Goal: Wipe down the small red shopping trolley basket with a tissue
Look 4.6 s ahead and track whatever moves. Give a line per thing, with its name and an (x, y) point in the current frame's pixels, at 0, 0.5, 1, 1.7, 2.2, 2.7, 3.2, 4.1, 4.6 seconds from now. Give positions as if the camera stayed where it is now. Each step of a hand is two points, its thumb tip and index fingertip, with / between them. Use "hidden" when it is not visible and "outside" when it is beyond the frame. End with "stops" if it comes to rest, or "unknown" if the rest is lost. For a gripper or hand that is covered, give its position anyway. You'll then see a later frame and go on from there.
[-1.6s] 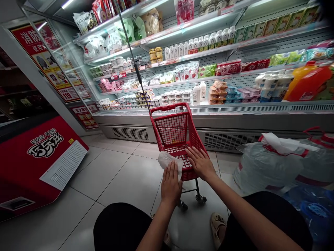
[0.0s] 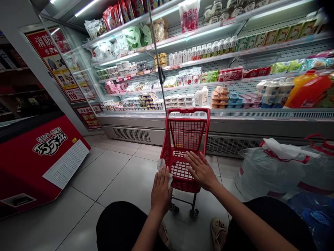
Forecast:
small red shopping trolley: (184, 152) (188, 152) (192, 152) (196, 151) (198, 150) (196, 150) stops
white tissue: (163, 169) (174, 177) (162, 162) (166, 168) (167, 168) (160, 166) (161, 171) (167, 174) (158, 170)
left hand: (168, 184)/(169, 168) (182, 195)/(187, 177) (162, 176)/(160, 163) (171, 181)/(174, 166) (177, 182)/(175, 168) (166, 178)/(167, 164) (177, 174)/(174, 160) (169, 193)/(170, 176) (163, 191)/(162, 176)
right hand: (186, 170)/(182, 157) (184, 171)/(181, 158) (183, 174)/(180, 160) (183, 176)/(179, 162) (178, 176)/(175, 161) (192, 161)/(189, 149) (185, 164)/(185, 150) unknown

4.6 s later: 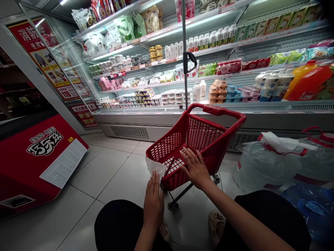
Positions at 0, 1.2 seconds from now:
white tissue: (155, 168) (149, 162)
left hand: (160, 190)/(159, 174) (157, 176)/(157, 163)
right hand: (182, 166)/(181, 151) (178, 160)/(173, 149)

